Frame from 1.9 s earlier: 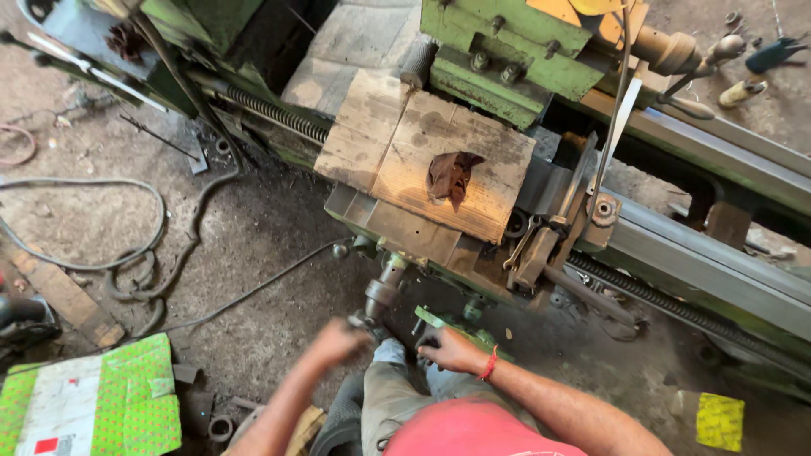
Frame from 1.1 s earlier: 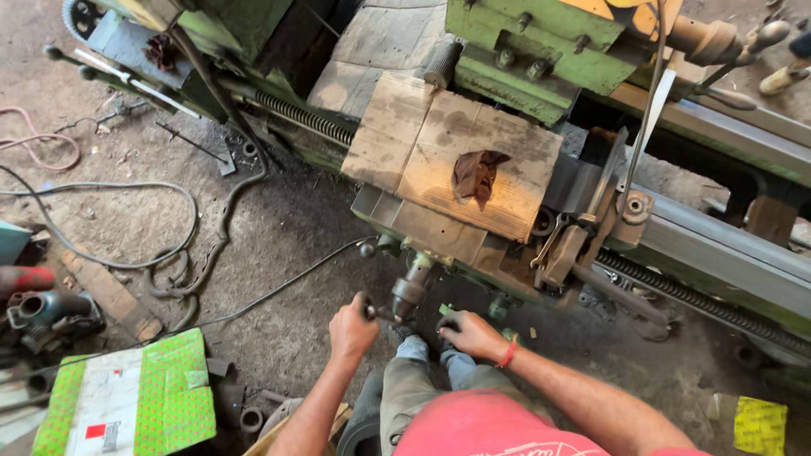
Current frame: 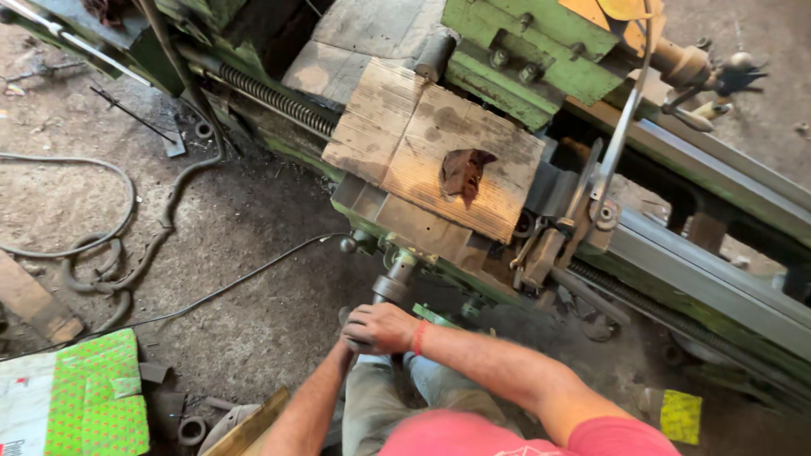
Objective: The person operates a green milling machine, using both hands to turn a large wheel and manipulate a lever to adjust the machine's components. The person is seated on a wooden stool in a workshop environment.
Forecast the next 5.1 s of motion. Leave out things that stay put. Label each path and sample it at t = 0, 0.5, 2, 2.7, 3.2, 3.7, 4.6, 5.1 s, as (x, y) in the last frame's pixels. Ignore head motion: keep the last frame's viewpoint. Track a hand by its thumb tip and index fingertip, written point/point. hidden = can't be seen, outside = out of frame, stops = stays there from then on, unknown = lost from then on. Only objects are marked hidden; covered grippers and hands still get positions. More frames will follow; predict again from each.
steel ball crank handle: (367, 327) (365, 320) (377, 334) (379, 343) (380, 348) (394, 337) (402, 329) (392, 339)
left hand: (386, 317)/(381, 314) (404, 328)/(401, 322) (398, 325)/(361, 319) (391, 323)/(365, 328) (373, 299)/(379, 314) (399, 325)/(376, 298) (429, 378)/(405, 327) (400, 375)/(393, 359)
right hand: (356, 349)/(359, 339) (332, 318)/(338, 318) (386, 346)/(383, 348) (386, 348)/(381, 357) (391, 353)/(379, 354) (416, 369)/(404, 338) (422, 349)/(403, 325) (403, 357)/(399, 347)

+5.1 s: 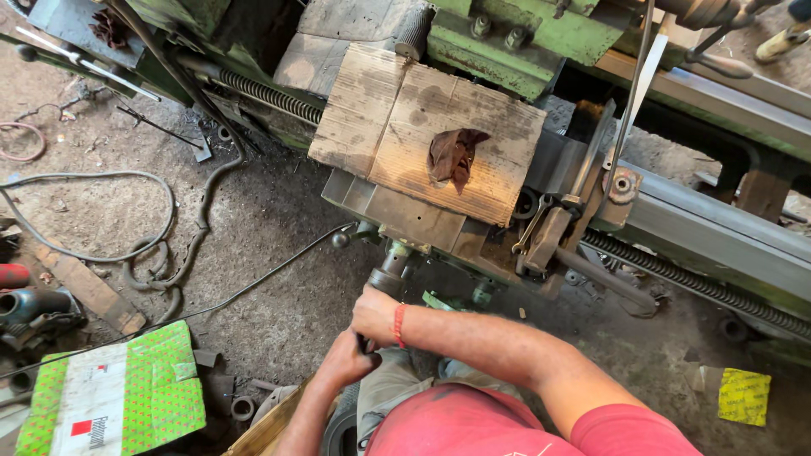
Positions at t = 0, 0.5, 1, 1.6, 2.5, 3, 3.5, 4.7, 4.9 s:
steel ball crank handle: (369, 323) (358, 317) (370, 314) (375, 304) (379, 316) (379, 313) (377, 315) (389, 312) (390, 304)
large green handwheel: (459, 312) (463, 316) (468, 321) (464, 321) (463, 319) (465, 318) (461, 319) (493, 331) (498, 331)
left hand: (375, 357)/(370, 342) (356, 350)/(363, 326) (371, 319)/(364, 305) (374, 314)/(371, 312) (371, 325)/(366, 308) (372, 319)/(365, 305) (369, 319)/(364, 306) (388, 309)/(374, 288) (412, 313)/(379, 292)
right hand: (380, 340)/(376, 331) (366, 334)/(372, 327) (451, 323)/(463, 313) (454, 326)/(467, 323) (455, 327)/(468, 325) (455, 326)/(468, 323) (454, 327)/(467, 325) (444, 324)/(451, 308) (422, 320)/(421, 311)

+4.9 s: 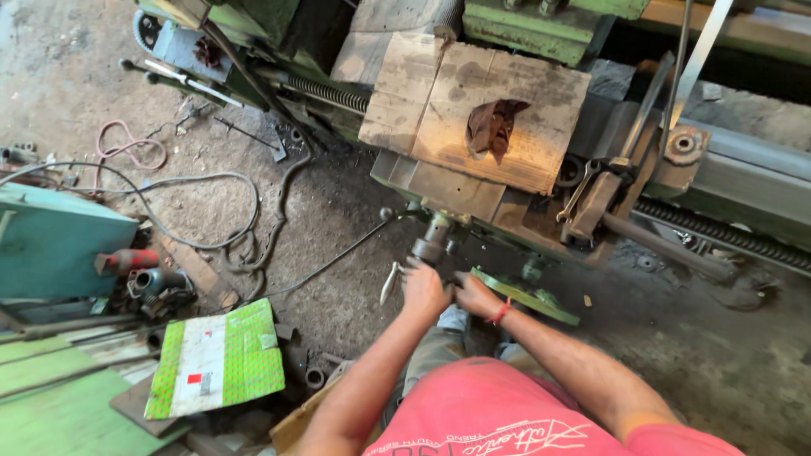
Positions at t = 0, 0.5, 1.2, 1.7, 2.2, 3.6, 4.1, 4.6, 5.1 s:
large green handwheel: (526, 298) (530, 301) (521, 294) (509, 288) stops
left hand: (437, 280)/(405, 260) (424, 281)/(406, 261) (418, 285)/(405, 268) (415, 285)/(409, 267) (403, 291)/(409, 272) (433, 258)/(401, 255) (426, 248)/(401, 251) (425, 240)/(409, 247) (421, 238)/(411, 248)
right hand: (448, 287)/(448, 280) (458, 288)/(457, 276) (476, 285)/(489, 287) (447, 287)/(454, 276) (419, 283)/(411, 280) (419, 285)/(427, 299) (436, 297)/(450, 284) (443, 307)/(429, 273) (430, 292)/(411, 276)

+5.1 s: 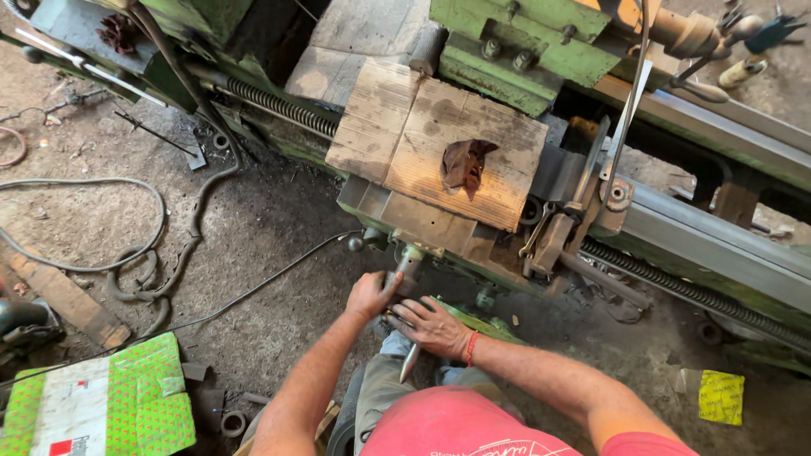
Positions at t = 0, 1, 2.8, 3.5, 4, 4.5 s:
steel ball crank handle: (393, 308) (388, 321) (366, 324) (410, 301) (412, 301) (395, 287)
left hand: (401, 276)/(386, 286) (405, 340)/(378, 310) (388, 334)/(377, 304) (444, 333)/(399, 272) (424, 328)/(420, 299) (407, 316)/(409, 297)
right hand: (413, 334)/(394, 316) (403, 325)/(374, 307) unknown

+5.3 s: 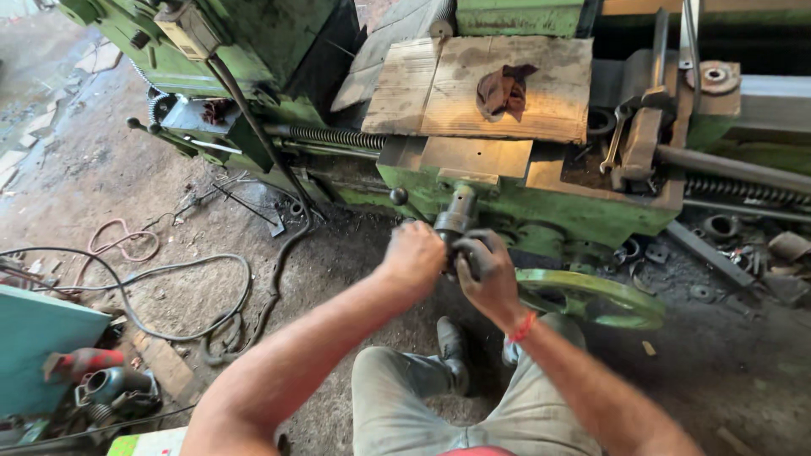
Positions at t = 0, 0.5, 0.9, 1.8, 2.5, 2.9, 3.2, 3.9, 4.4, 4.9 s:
left hand: (427, 269)/(426, 243) (431, 259)/(431, 259) (433, 260)/(428, 260) (427, 264)/(422, 260) (439, 266)/(424, 262) (440, 268)/(429, 259) (441, 268)/(430, 259) (443, 272)/(433, 259) (444, 272)/(432, 263) (444, 272)/(440, 263)
right hand: (457, 255)/(460, 244) (460, 274)/(470, 267) (525, 286)/(548, 278) (524, 284)/(547, 276) (522, 284)/(544, 276) (527, 280)/(546, 262) (529, 284)/(551, 271) (461, 271)/(439, 257) (463, 268)/(435, 256) (464, 270)/(432, 260)

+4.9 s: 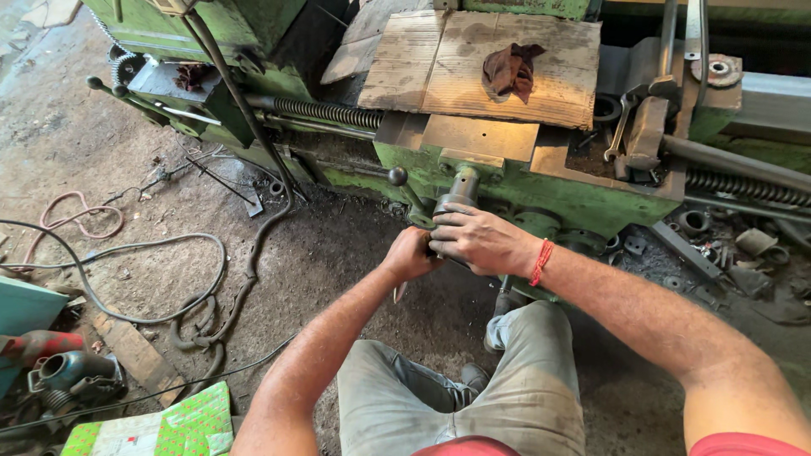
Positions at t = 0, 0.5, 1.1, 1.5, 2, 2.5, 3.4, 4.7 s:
steel ball crank handle: (436, 246) (435, 246) (437, 246) (445, 248) (441, 245) (454, 247) stops
left hand: (441, 260)/(436, 250) (446, 256)/(441, 251) (456, 254)/(449, 236) (462, 247)/(458, 239) (433, 258)/(442, 253) (474, 242)/(448, 240) (454, 231)/(453, 236) (443, 225)/(452, 232)
right hand: (464, 257)/(432, 246) (458, 252)/(441, 251) (454, 249)/(446, 243) (442, 248)/(439, 242) (463, 239)/(453, 212) (456, 253)/(448, 264) (459, 244)/(468, 267) (448, 240)/(483, 259)

